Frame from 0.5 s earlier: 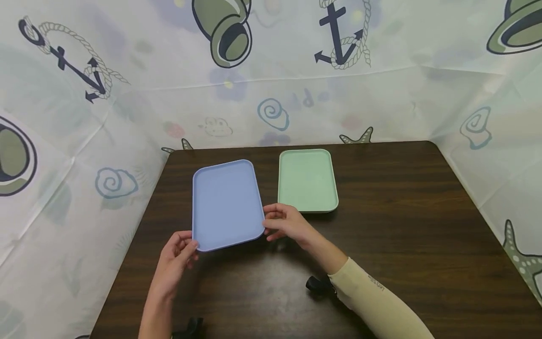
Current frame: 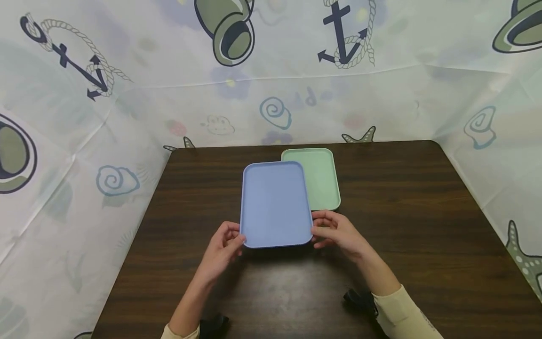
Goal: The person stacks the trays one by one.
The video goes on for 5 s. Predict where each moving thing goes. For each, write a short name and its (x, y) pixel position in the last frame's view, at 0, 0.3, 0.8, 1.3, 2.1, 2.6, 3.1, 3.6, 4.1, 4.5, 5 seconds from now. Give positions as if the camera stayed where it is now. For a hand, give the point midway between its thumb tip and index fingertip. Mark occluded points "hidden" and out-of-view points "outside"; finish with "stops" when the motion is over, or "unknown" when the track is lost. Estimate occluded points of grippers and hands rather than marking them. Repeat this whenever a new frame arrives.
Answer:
blue plastic tray: (276, 203) (298, 207) (312, 214) (313, 211) (311, 202) (310, 194) (310, 188) (309, 186) (310, 182) stops
left hand: (237, 232) (257, 233) (271, 236) (274, 235) (275, 222) (275, 214) (276, 207) (276, 203) (276, 200) stops
right hand: (303, 224) (324, 231) (338, 236) (339, 234) (336, 226) (333, 217) (331, 211) (330, 208) (330, 205) stops

